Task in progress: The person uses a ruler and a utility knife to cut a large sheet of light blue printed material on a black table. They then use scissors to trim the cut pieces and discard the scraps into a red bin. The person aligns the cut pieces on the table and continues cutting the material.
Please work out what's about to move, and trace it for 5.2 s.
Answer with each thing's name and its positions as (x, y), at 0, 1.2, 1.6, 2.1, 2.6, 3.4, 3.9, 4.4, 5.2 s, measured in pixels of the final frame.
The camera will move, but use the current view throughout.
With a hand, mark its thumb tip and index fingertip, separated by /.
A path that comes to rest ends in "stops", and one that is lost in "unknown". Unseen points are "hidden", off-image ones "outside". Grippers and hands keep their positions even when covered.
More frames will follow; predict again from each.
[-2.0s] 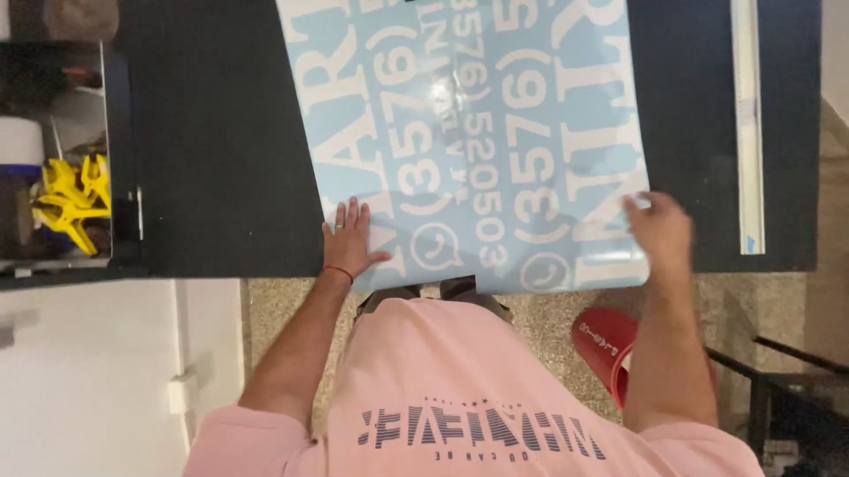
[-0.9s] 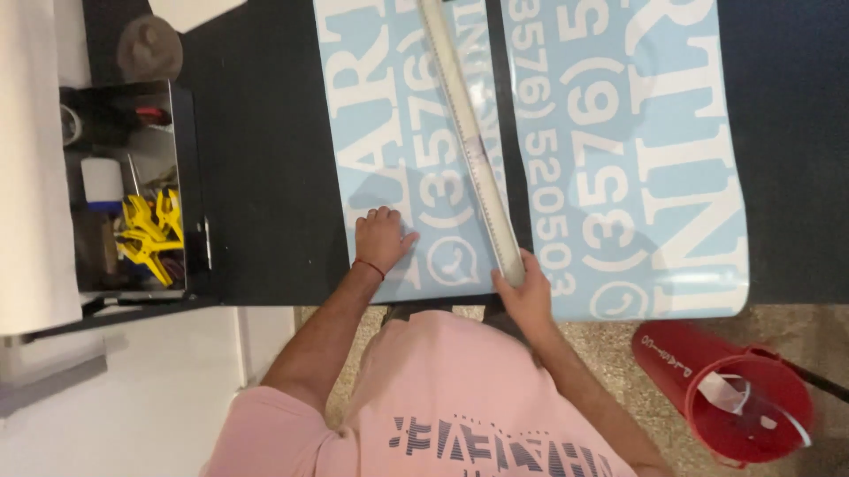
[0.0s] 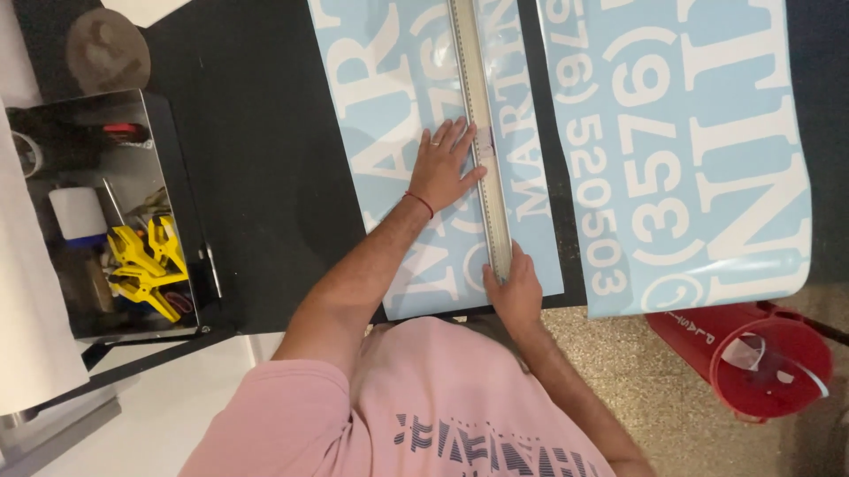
long metal ruler: (482, 133) (476, 148) (481, 154) (443, 227) (446, 230) (435, 62) stops
gray utility knife: hidden hidden hidden hidden hidden hidden (669, 88) (669, 94) (553, 191)
wide light blue lettered sheet: (677, 119) (677, 119) (677, 119) (677, 119) (677, 119) (576, 104) (540, 33) outside outside
left hand: (485, 170)/(474, 127) (470, 92)/(465, 62) (478, 99)/(472, 70) (402, 208)/(375, 198) (406, 212)/(378, 203) (404, 209)/(375, 202) (550, 200)/(518, 180) (674, 141)/(673, 106) (520, 225)/(508, 220)
right hand: (487, 268)/(513, 245) (517, 278)/(519, 267) (524, 290)/(527, 278) (581, 281)/(572, 273) (586, 278)/(578, 271) (668, 218)/(713, 197) (738, 29)/(726, 18) (815, 21)/outside (535, 213)/(529, 195)

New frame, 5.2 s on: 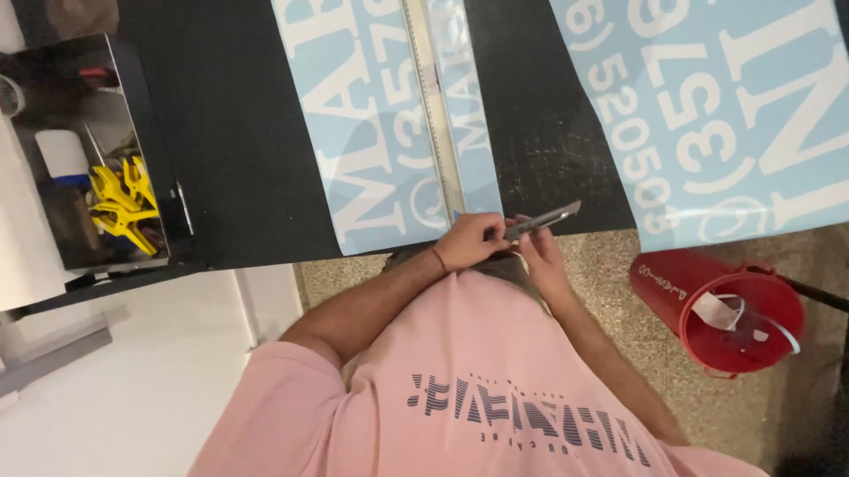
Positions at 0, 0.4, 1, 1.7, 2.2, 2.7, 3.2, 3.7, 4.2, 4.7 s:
gray utility knife: (537, 221) (464, 39) outside outside (425, 123) (453, 216) (475, 268) (501, 186) (541, 259) (629, 327)
narrow light blue MARTINI strip: hidden hidden hidden hidden hidden hidden hidden (475, 115) (479, 143) (488, 214)
left hand: (510, 245)/(499, 240) (433, 141)/(419, 67) (439, 150)/(422, 64) (438, 152)/(425, 68) (434, 150)/(421, 60) (441, 145)/(427, 58) (441, 145)/(425, 57) (403, 151)/(392, 99) (470, 229)/(472, 214) (471, 203)/(473, 180)
right hand: (525, 234)/(521, 215) (482, 77)/(491, 47) outside outside (448, 155)/(450, 127) (478, 262)/(473, 221) (495, 309)/(492, 272) (484, 209)/(516, 206) (497, 279)/(529, 278) (563, 300)/(600, 313)

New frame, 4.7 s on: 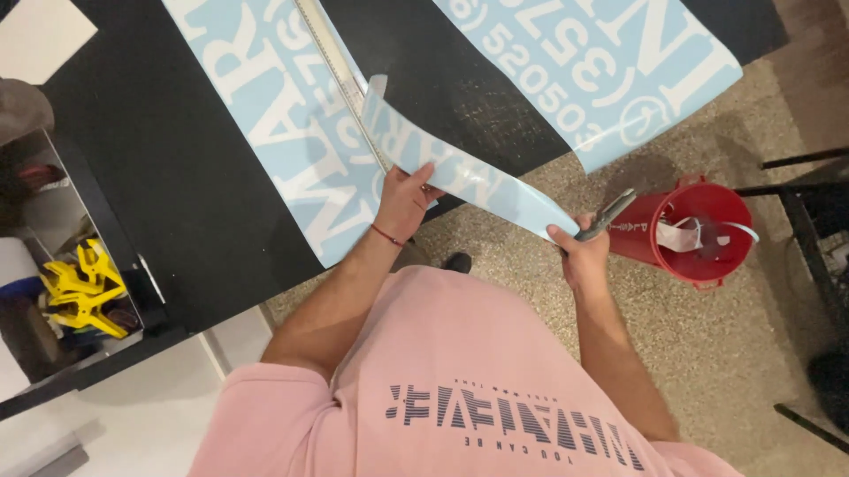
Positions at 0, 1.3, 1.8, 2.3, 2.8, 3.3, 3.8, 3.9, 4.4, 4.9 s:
gray utility knife: (605, 216) (465, 142) stops
red and black scissors: hidden hidden hidden (150, 289) (182, 296) (262, 238) (283, 220) (288, 219) (328, 199) (373, 181)
narrow light blue MARTINI strip: (451, 172) (142, 419) outside (28, 465) (96, 308) (192, 240) (223, 237) (227, 238) (245, 246) (90, 206)
left hand: (434, 163)/(428, 148) (158, 410)/(148, 412) (80, 473)/outside (32, 457)/(30, 444) (121, 269)/(122, 255) (220, 220)/(214, 210) (256, 212)/(246, 203) (262, 212)/(249, 203) (280, 233)/(262, 228) (140, 209)/(131, 185)
right hand: (544, 228)/(579, 227) (161, 309)/(152, 308) (152, 315)/(159, 304) (149, 306)/(157, 287) (186, 334)/(213, 321) (263, 271)/(288, 271) (284, 253)/(308, 255) (288, 253)/(312, 255) (330, 227)/(352, 219) (385, 196)/(399, 196)

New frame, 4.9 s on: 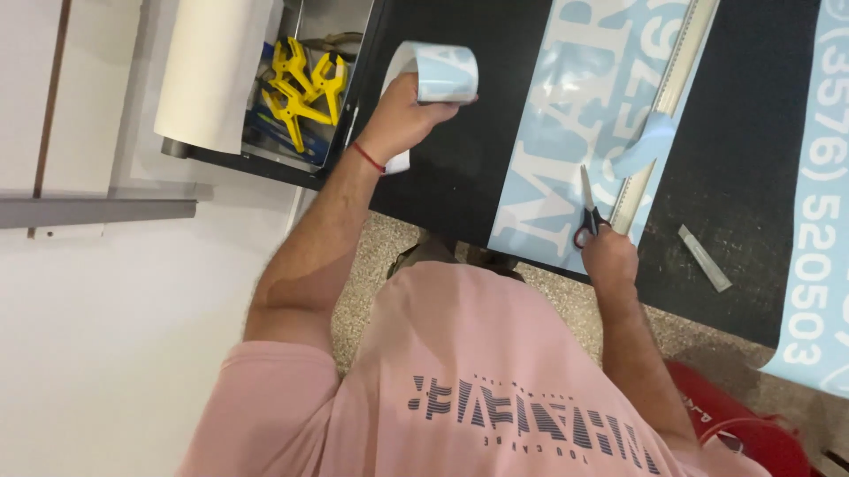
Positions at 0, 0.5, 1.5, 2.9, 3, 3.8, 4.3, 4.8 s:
narrow light blue MARTINI strip: (427, 69) (415, 101) (639, 376) outside outside outside outside outside
small light blue scrap: (645, 146) (645, 146) (645, 146) hidden hidden outside outside outside
left hand: (459, 106)/(468, 79) (392, 177)/(386, 165) (543, 239)/(568, 224) unknown
right hand: (589, 234)/(597, 243) (578, 238)/(586, 241) (663, 390)/(704, 411) outside outside outside outside outside

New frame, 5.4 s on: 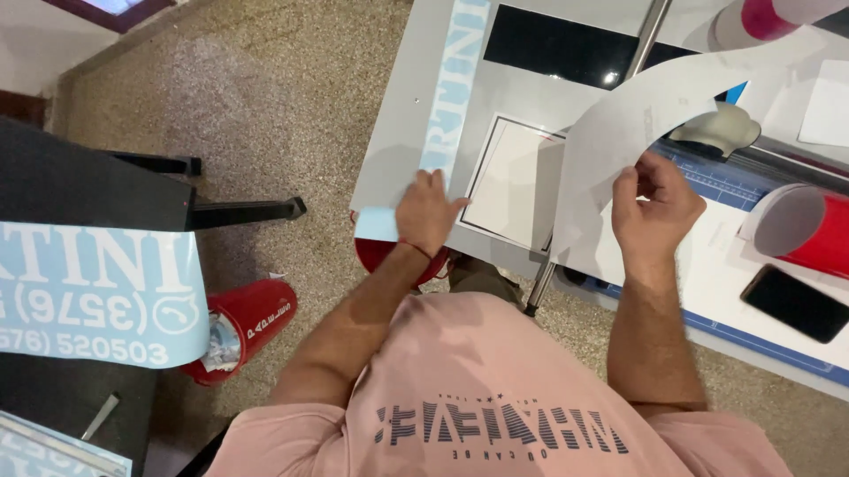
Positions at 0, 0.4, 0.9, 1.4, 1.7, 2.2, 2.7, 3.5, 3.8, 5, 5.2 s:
long metal ruler: (46, 444) (46, 444) (46, 444) (46, 444) (46, 444) (46, 444) (46, 444) (46, 444) (4, 423) outside outside
gray utility knife: (100, 417) (100, 417) (100, 417) (100, 417) (100, 417) (100, 417) (100, 417) (100, 417) (100, 417) (100, 417) (109, 401)
wide light blue lettered sheet: (86, 294) (86, 294) (86, 294) (86, 294) (86, 294) (86, 294) (86, 294) outside outside outside outside
small light blue scrap: (377, 224) (413, 230) (368, 241) (399, 282) (406, 265) (381, 260) hidden hidden hidden hidden hidden
long white backing paper: (617, 139) (607, 144) (588, 140) (567, 196) (567, 196) hidden hidden hidden hidden hidden hidden
cream rectangular sheet: (515, 183) (521, 175) (458, 168) (436, 183) (436, 183) (436, 183) hidden hidden hidden hidden hidden
left hand: (471, 202)/(435, 178) (500, 208)/(464, 185) (422, 178)/(408, 178) (404, 262)/(398, 226) (350, 302)/(334, 285) (284, 428)/(275, 415) (267, 442)/(260, 434) (98, 449)/(93, 452) (106, 430)/(97, 440) (57, 429)/(79, 422) (45, 432)/(60, 422)
right hand: (634, 169)/(631, 151) (622, 177)/(621, 160) (587, 174)/(586, 161) (421, 271)/(419, 238) (426, 264)/(425, 256) (395, 280)/(401, 267) (213, 336)/(208, 322) (105, 329)/(96, 293) (99, 339)/(86, 304) (117, 374)/(100, 355) (153, 391)/(133, 381)

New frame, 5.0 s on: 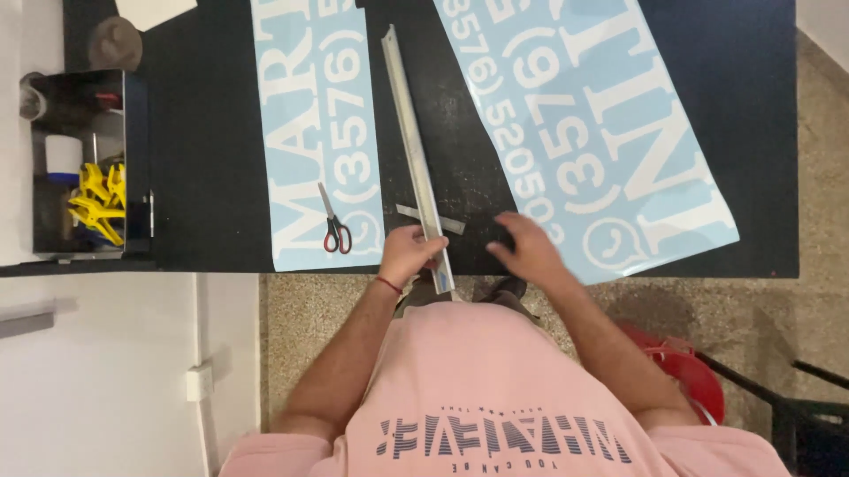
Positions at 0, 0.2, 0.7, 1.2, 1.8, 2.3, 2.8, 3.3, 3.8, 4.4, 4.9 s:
long metal ruler: (417, 159) (436, 146) (431, 147) (495, 158) (528, 147) (623, 126) (586, 130) (567, 133) (462, 213) (398, 264) (400, 265)
gray utility knife: (432, 219) (422, 217) (523, 220) (560, 280) (608, 276) (660, 286) (649, 291) (642, 291) (586, 283) (551, 263) (556, 264)
wide light blue lettered sheet: (577, 113) (577, 113) (577, 113) (577, 113) (583, 109) (539, 98) (445, 132) (449, 138) (433, 169) stops
left hand: (448, 243)/(437, 239) (466, 256)/(454, 241) (469, 272)/(452, 248) (531, 266)/(515, 247) (544, 248)/(537, 237) (521, 264)/(500, 225) (436, 245)/(412, 209) (430, 232)/(413, 202) (390, 243)/(383, 230) (340, 263)/(341, 264) (345, 262)/(344, 258)
right hand: (493, 245)/(502, 213) (439, 247)/(436, 217) (497, 238)/(497, 231) (539, 285)/(545, 261) (563, 283)/(571, 255) (615, 290)/(630, 262) (610, 291)/(624, 261) (606, 293)/(619, 262) (570, 293)/(567, 273) (527, 259)/(535, 246) (527, 268)/(542, 254)

